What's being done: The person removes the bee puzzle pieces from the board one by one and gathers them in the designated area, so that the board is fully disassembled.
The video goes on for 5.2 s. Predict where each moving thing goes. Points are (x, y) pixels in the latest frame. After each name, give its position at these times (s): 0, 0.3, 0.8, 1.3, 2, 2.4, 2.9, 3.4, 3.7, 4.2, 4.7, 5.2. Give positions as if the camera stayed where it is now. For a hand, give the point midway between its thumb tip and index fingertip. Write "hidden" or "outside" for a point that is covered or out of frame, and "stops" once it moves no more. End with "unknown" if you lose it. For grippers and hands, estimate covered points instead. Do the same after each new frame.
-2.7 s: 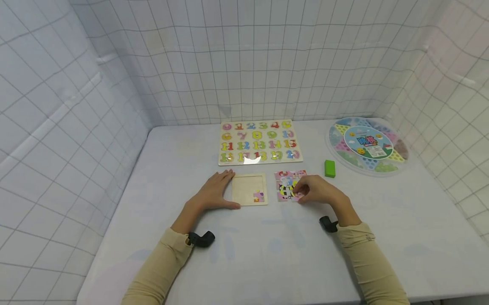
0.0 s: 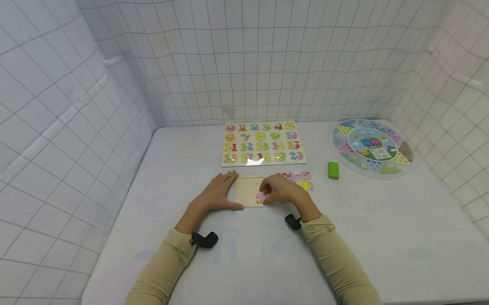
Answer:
pink jigsaw puzzle piece: (261, 198) (262, 197) (263, 198) (262, 198) (262, 198) (263, 197) (264, 196) (275, 194) (292, 193) (314, 197) (312, 197) hidden
right hand: (254, 199) (255, 198) (255, 199) (255, 199) (256, 198) (256, 197) (256, 197) (267, 196) (284, 196) (306, 197) (304, 197) unknown

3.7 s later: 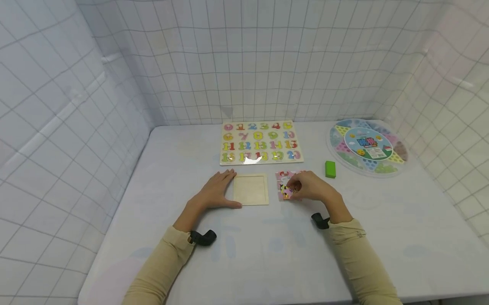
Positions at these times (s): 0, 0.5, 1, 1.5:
pink jigsaw puzzle piece: (289, 191) (310, 196) (309, 196) hidden
right hand: (281, 194) (303, 195) (301, 196) unknown

